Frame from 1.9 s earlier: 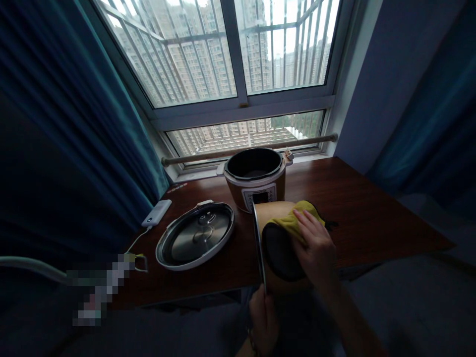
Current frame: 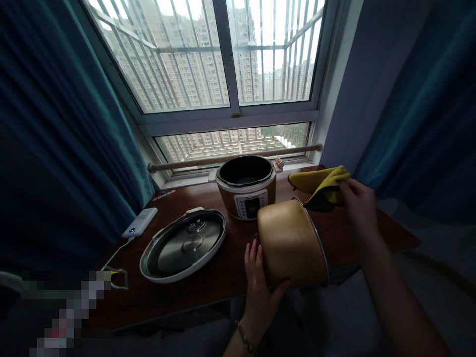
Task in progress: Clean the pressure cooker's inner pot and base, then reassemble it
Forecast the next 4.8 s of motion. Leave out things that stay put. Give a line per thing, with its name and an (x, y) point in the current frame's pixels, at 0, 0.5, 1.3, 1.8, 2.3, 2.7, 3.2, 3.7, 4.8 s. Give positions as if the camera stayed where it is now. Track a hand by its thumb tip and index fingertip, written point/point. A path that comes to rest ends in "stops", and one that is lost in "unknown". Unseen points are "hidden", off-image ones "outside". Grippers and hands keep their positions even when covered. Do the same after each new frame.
gold inner pot: (292, 244) (287, 243) (291, 242) (289, 240) (288, 236) (287, 239) (288, 246) (287, 239) (280, 239)
yellow cloth with black trim: (320, 185) (288, 247) (295, 243) (298, 248) (298, 255) (295, 249) (296, 243) (302, 266) (286, 257)
left hand: (284, 276)/(261, 248) (270, 259)/(263, 245) (280, 281)/(290, 274) (303, 281)/(309, 257) (317, 254)/(313, 230) (310, 238)/(308, 218) (310, 228)/(307, 208) (309, 273)/(309, 251) (297, 267)/(298, 245)
right hand: (334, 184)/(326, 182) (302, 251)/(297, 231) (313, 253)/(310, 265) (329, 257)/(311, 256) (322, 269)/(315, 261) (317, 273)/(310, 274) (314, 282)/(308, 280) (315, 282)/(309, 278) (305, 264)/(297, 255)

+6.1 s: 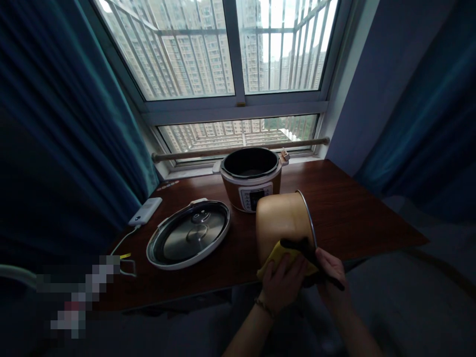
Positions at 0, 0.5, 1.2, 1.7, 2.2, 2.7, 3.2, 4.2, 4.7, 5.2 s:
yellow cloth with black trim: (289, 258) (270, 253) (282, 236) (293, 250) (285, 235) (286, 234) (290, 266) (293, 250) (290, 278) (288, 257)
left hand: (300, 275)/(305, 265) (255, 232)/(256, 216) (295, 250)/(291, 228) (315, 270)/(318, 251) (307, 259)/(301, 234) (302, 248)/(307, 235) (308, 287)/(314, 284) (311, 272)/(320, 265) (310, 301)/(315, 297) (304, 283)/(311, 279)
right hand: (314, 251)/(311, 262) (309, 241)/(298, 239) (314, 251)/(304, 249) (320, 252)/(312, 251) (316, 244)/(307, 243) (315, 240)/(306, 240) (317, 238)/(308, 244) (325, 258)/(318, 267) (322, 251)/(314, 261) (316, 250)/(306, 245)

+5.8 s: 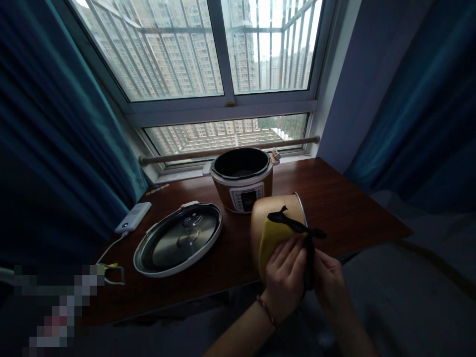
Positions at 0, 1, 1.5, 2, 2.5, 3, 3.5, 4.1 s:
gold inner pot: (280, 234) (280, 229) (286, 242) (280, 237) (284, 236) (283, 234) (283, 236) (280, 227)
yellow cloth with black trim: (284, 243) (281, 259) (263, 239) (283, 251) (287, 267) (286, 269) (286, 269) (286, 245)
left hand: (300, 261)/(308, 246) (295, 283)/(303, 279) (265, 244)/(273, 232) (294, 275)/(305, 260) (304, 297)/(312, 293) (303, 298)/(311, 291) (307, 301)/(314, 294) (302, 267)/(311, 260)
right hand: (308, 254)/(298, 251) (307, 248)/(297, 244) (312, 255)/(303, 259) (310, 254)/(304, 255) (313, 245)/(303, 248) (316, 256)/(305, 254) (313, 238)/(304, 249) (310, 258)/(305, 248)

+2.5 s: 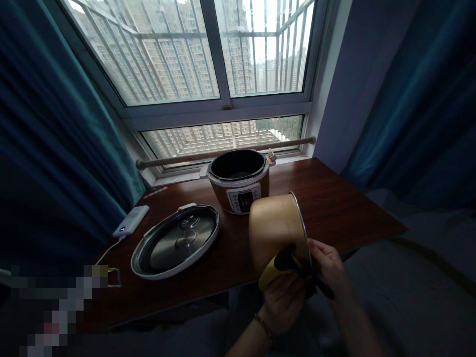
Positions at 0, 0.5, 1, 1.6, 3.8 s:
gold inner pot: (279, 235) (278, 233) (278, 235) (276, 226) (270, 248)
yellow cloth with black trim: (283, 266) (282, 268) (282, 268) (281, 244) (234, 287)
left hand: (299, 294)/(307, 290) (298, 295)/(306, 289) (301, 298)/(309, 291) (297, 265)/(305, 258) (232, 261)/(232, 243)
right hand: (306, 242)/(297, 246) (310, 254)/(300, 253) (306, 236)/(299, 247) (305, 256)/(300, 247) (300, 269)/(294, 262)

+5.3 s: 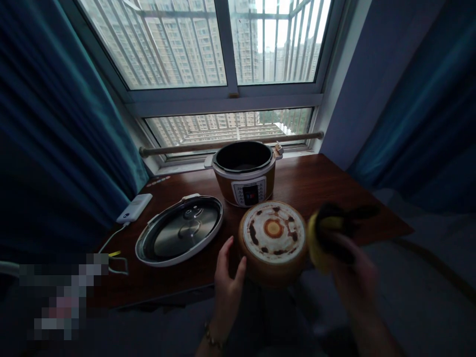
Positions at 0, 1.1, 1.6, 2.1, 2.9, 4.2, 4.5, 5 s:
yellow cloth with black trim: (331, 236) (291, 219) (276, 198) (275, 195) (281, 268) (269, 260) (258, 257) (264, 245)
left hand: (243, 258)/(233, 240) (250, 247)/(239, 232) (250, 246)/(239, 233) (250, 246)/(239, 234) (249, 247)/(239, 235) (241, 248)/(238, 234) (214, 251)/(212, 238) (278, 275)/(278, 253)
right hand: (327, 244)/(322, 236) (292, 217)/(287, 216) (275, 200)/(272, 202) (277, 201)/(274, 205) (280, 285)/(274, 280) (261, 261)/(250, 254) (245, 278)/(234, 275) (301, 225)/(302, 212)

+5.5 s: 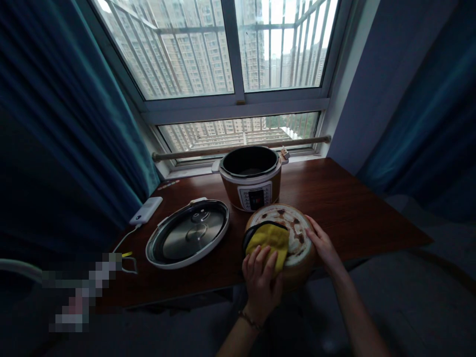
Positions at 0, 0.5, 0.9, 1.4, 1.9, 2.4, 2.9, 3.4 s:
yellow cloth with black trim: (266, 245) (249, 226) (248, 222) (249, 222) (274, 241) (285, 261) (276, 248) (252, 222)
left hand: (277, 269)/(277, 253) (256, 217)/(258, 209) (255, 212)/(263, 216) (255, 211)/(261, 208) (289, 247)/(299, 242) (296, 288)/(309, 277) (288, 260)/(300, 252) (257, 215)/(262, 208)

